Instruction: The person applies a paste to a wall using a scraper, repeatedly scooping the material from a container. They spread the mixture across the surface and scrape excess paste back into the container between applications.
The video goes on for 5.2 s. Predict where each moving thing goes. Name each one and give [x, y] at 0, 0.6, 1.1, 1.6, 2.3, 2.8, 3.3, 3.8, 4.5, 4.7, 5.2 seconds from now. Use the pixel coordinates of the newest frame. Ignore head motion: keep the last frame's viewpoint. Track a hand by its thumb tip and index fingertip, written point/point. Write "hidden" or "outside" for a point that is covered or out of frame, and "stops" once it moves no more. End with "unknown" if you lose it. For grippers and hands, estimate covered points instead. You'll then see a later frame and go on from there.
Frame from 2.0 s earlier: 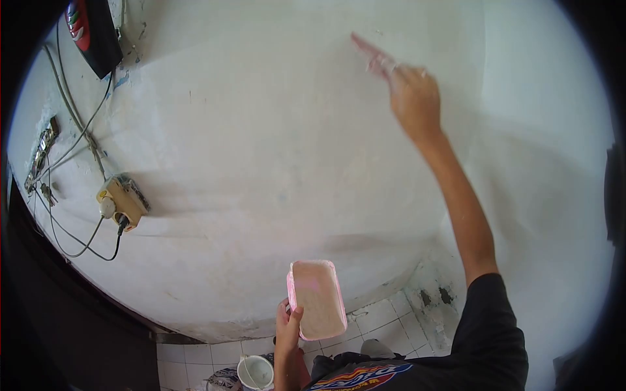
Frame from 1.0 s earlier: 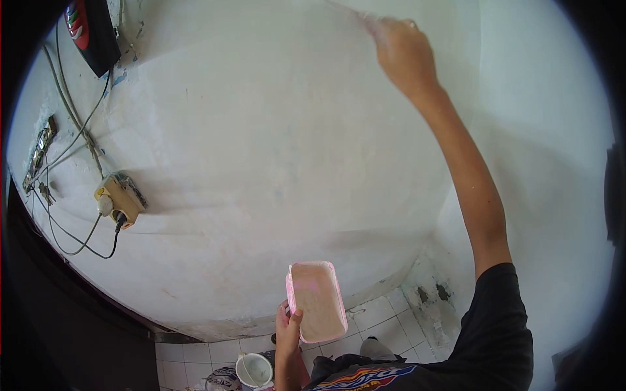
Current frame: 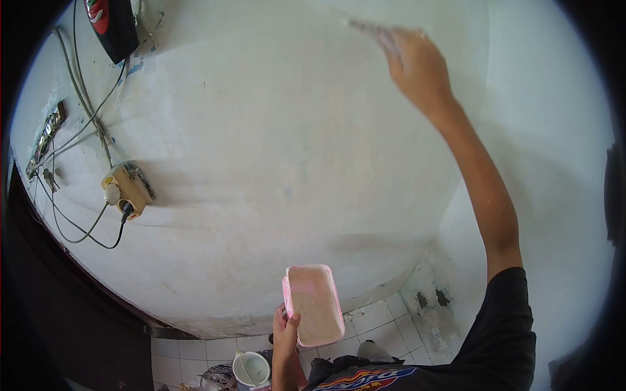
pink rectangular plastic container: [314, 305] [314, 306] [311, 308] [310, 310] [304, 314] [304, 308] [310, 292] [347, 286] [404, 279] [404, 284] [395, 287]
red plastic scraper: [377, 31] [373, 52] [318, 114] [276, 96] [270, 8] [296, 157] [354, 276] [382, 280] [429, 254] [424, 277] [421, 304]
left hand: [296, 312]/[289, 302] [295, 314]/[289, 304] [292, 317]/[286, 306] [292, 319]/[286, 309] [287, 323]/[281, 313] [288, 320]/[282, 309] [296, 303]/[290, 292] [329, 293]/[330, 286] [406, 282]/[381, 276] [408, 285]/[381, 282] [397, 288]/[375, 294]
right hand: [386, 44]/[379, 34] [384, 62]/[372, 52] [343, 127]/[337, 119] [301, 104]/[298, 100] [288, 15]/[287, 14] [313, 167]/[317, 170] [360, 271]/[355, 267] [401, 286]/[390, 282] [434, 244]/[431, 236] [426, 267]/[422, 260] [420, 292]/[410, 292]

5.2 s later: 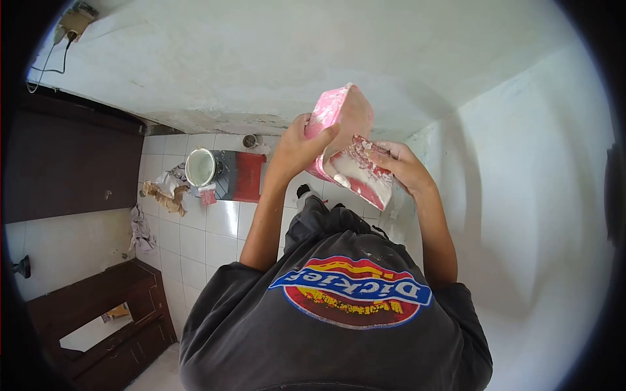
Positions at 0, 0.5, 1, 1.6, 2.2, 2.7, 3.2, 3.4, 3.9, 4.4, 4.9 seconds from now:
pink rectangular plastic container: [340, 127] [329, 106] [286, 94] [275, 95] [272, 98] [269, 100] [259, 96] [256, 95] [250, 97] [244, 99] [239, 99]
red plastic scraper: [364, 172] [472, 27] hidden hidden hidden hidden hidden hidden hidden hidden hidden
left hand: [334, 128]/[315, 121] [298, 107]/[306, 98] [250, 98]/[266, 84] [240, 96]/[256, 86] [239, 101]/[255, 89] [237, 103]/[252, 90] [229, 101]/[243, 88] [227, 102]/[241, 89] [221, 105]/[236, 91] [217, 110]/[229, 95] [211, 110]/[223, 96]
right hand: [369, 154]/[361, 148] [484, 37]/[499, 18] unknown

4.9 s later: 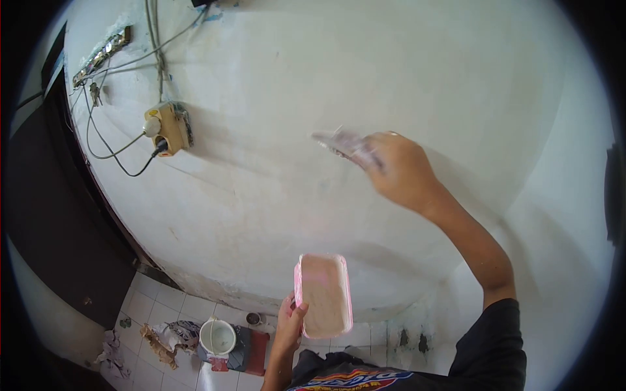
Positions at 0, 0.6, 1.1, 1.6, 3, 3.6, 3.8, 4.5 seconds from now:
pink rectangular plastic container: [324, 295] [368, 282] [391, 293] [413, 307] [390, 315] [384, 307] [362, 324] [340, 292]
red plastic scraper: [349, 148] [398, 280] [441, 299] [442, 294] [415, 333] [415, 326] [428, 320] [397, 278]
left hand: [305, 302]/[301, 289] [348, 282]/[348, 275] [382, 294]/[368, 286] [418, 311]/[395, 295] [386, 316]/[371, 313] [369, 314]/[371, 306] [341, 333]/[347, 319] [315, 299]/[322, 284]
right hand: [364, 157]/[370, 156] [411, 288]/[411, 276] [446, 303]/[446, 296] [448, 288]/[449, 279] [422, 324]/[413, 321] [425, 320]/[421, 314] [436, 320]/[431, 309] [411, 275]/[410, 258]

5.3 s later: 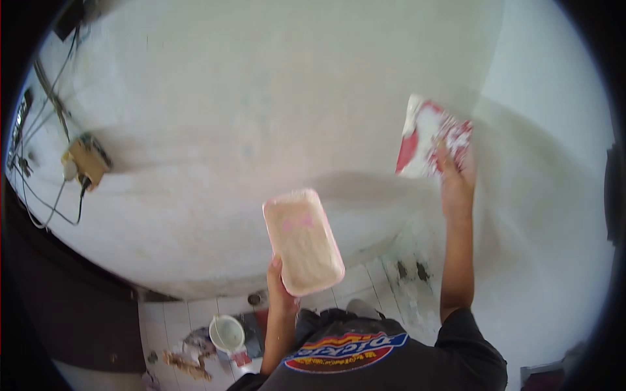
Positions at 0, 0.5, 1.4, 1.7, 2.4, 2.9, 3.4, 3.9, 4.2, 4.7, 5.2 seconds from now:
pink rectangular plastic container: [303, 241] [300, 244] [301, 243] [299, 246] [292, 249] [285, 253] [278, 256] [279, 257] [276, 258] [279, 254] [323, 244]
red plastic scraper: [432, 139] [410, 15] outside [354, 33] [330, 4] outside [249, 19] [215, 40] outside [296, 155] [357, 236]
left hand: [276, 256]/[289, 239] [272, 260]/[286, 244] [274, 259]/[286, 242] [275, 260]/[285, 246] [265, 265]/[278, 249] [260, 269]/[272, 251] [257, 274]/[266, 256] [258, 275]/[265, 259] [254, 276]/[264, 260] [255, 272]/[262, 253] [295, 253]/[302, 241]
right hand: [441, 147]/[448, 126] [421, 34]/[419, 21] outside [381, 47]/[372, 33] [367, 20]/[357, 15] outside [287, 27]/[280, 20] [255, 45]/[250, 42] outside [304, 146]/[299, 149] [375, 243]/[364, 238]

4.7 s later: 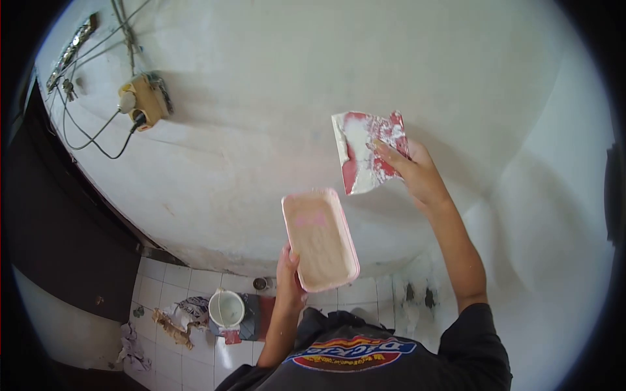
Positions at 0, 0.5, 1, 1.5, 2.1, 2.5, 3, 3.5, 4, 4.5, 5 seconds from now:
pink rectangular plastic container: [320, 239] [364, 240] [386, 246] [420, 265] [422, 275] [420, 276] [402, 278] [407, 272] [381, 265] [374, 266] [368, 256]
red plastic scraper: [369, 150] [396, 240] [441, 256] [458, 248] [438, 281] [427, 301] [424, 304] [477, 243] [520, 51] [534, 60] [441, 132]
left hand: [295, 251]/[302, 236] [338, 242]/[343, 233] [368, 246]/[364, 239] [421, 268]/[399, 251] [427, 275]/[405, 261] [423, 277]/[401, 265] [401, 276]/[382, 274] [389, 276]/[394, 268] [358, 273]/[364, 258] [352, 271]/[356, 260] [343, 261]/[351, 251]
right hand: [380, 143]/[371, 145] [410, 251]/[403, 244] [442, 267]/[442, 259] [463, 242]/[465, 231] [443, 272]/[444, 266] [430, 292]/[427, 284] [429, 293]/[419, 293] [486, 243]/[481, 222] [526, 68]/[527, 55] [535, 69]/[531, 70] [447, 147]/[447, 138]

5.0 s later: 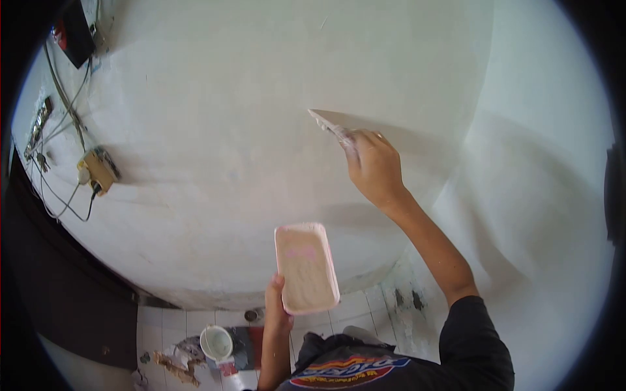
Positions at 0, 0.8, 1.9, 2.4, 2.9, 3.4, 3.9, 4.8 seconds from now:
pink rectangular plastic container: [306, 268] [317, 260] [307, 278] [314, 271] [313, 270] [307, 274] stops
red plastic scraper: [336, 132] [373, 259] [335, 302] [424, 35] [316, 93] [289, 90] [320, 84] [373, 64]
left hand: [279, 276]/[292, 266] [292, 264]/[302, 259] [303, 278]/[293, 275] [295, 272]/[292, 263] [293, 274]/[292, 263] [286, 278]/[287, 267] [282, 281]/[282, 269] [278, 282]/[293, 276]
right hand: [347, 145]/[345, 135] [388, 265]/[376, 260] [332, 291]/[327, 291] [429, 40]/[432, 26] [338, 105]/[331, 93] [308, 98]/[303, 90] [337, 98]/[325, 83] [387, 87]/[376, 68]

